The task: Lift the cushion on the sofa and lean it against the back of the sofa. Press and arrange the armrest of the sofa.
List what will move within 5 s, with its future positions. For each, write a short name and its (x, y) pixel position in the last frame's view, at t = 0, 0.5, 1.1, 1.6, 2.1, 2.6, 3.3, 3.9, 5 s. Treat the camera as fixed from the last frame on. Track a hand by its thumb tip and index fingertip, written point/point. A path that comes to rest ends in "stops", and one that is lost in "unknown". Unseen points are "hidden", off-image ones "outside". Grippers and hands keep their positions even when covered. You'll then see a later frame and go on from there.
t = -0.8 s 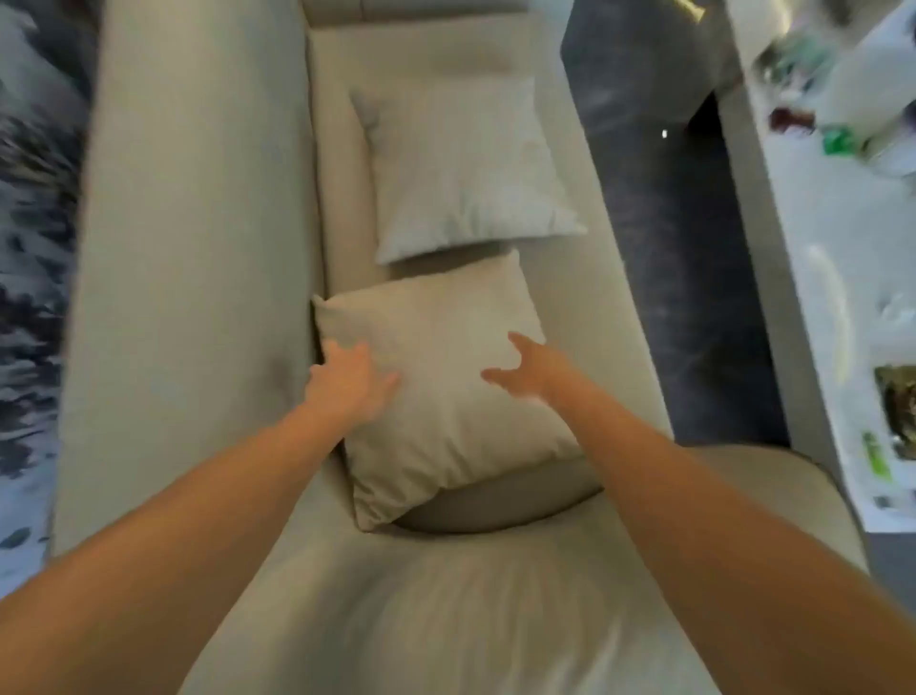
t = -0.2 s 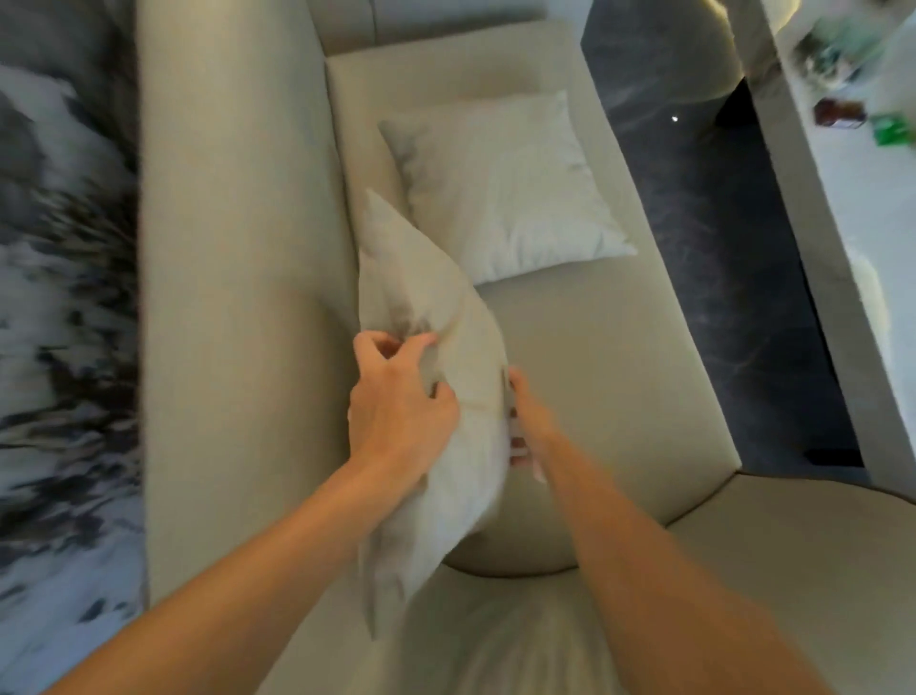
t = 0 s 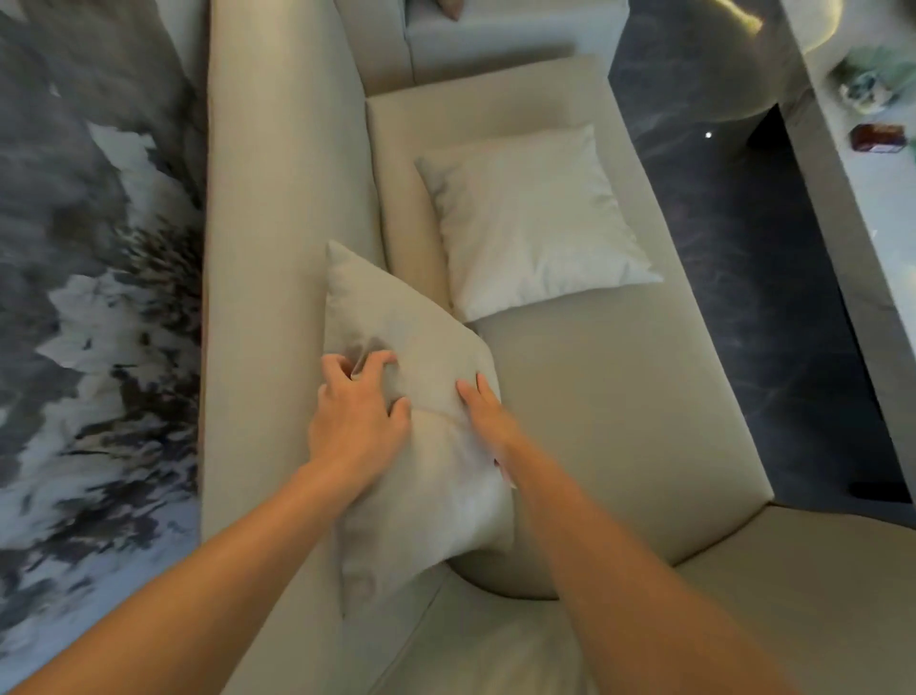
beige square cushion: (415, 430) (351, 317) stops
beige square cushion: (532, 222) (532, 222) (515, 206) (361, 135) (355, 173) stops
cream sofa section with curved armrest: (587, 401) (587, 401) (587, 401) (587, 401) (587, 401) (587, 401) (541, 510) (485, 427) (433, 480)
left hand: (407, 400)/(393, 358) (473, 237)/(459, 242) (492, 201)/(480, 180) (353, 158)/(350, 138) (315, 385)/(310, 365) outside/(358, 682) outside/(368, 688) (323, 581)/(299, 510) (278, 568)/(304, 512)
right hand: (459, 378)/(479, 374) (554, 239)/(554, 237) (550, 209)/(580, 204) (398, 159)/(428, 170) (446, 424)/(453, 391) outside outside (393, 643)/(425, 564) (362, 627)/(418, 562)

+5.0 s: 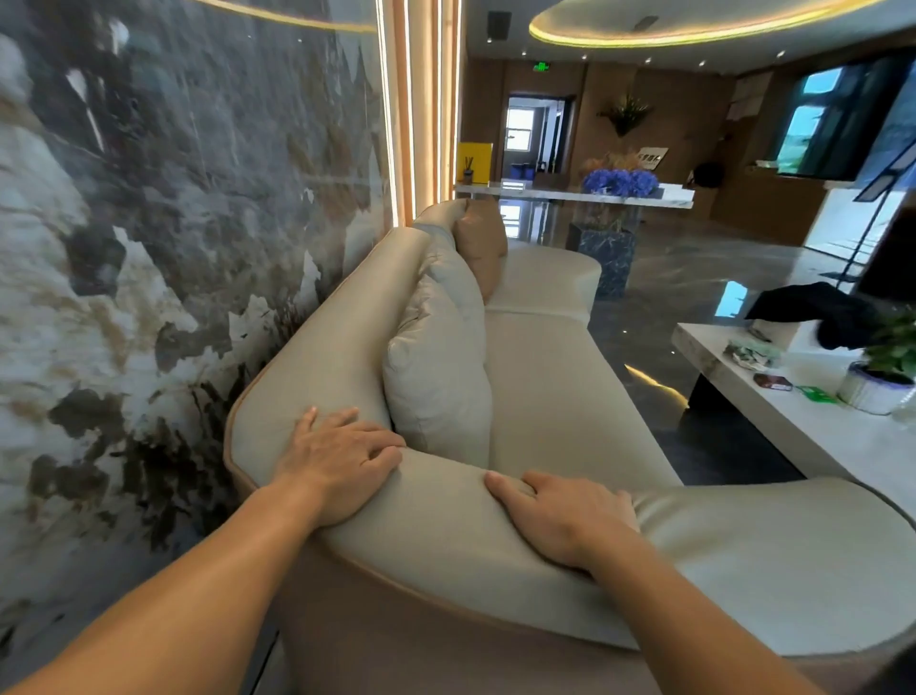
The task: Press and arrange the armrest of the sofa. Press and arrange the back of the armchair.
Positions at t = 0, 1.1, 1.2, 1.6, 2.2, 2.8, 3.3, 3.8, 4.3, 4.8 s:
cream sofa section with curved armrest: (522, 430) (486, 401) (494, 400) hidden hidden hidden hidden hidden hidden hidden
left hand: (397, 442)/(409, 436) (372, 412)/(384, 411) (363, 412)/(371, 406) outside unknown
right hand: (488, 466)/(512, 494) (465, 436)/(486, 467) (475, 438)/(494, 460) outside unknown

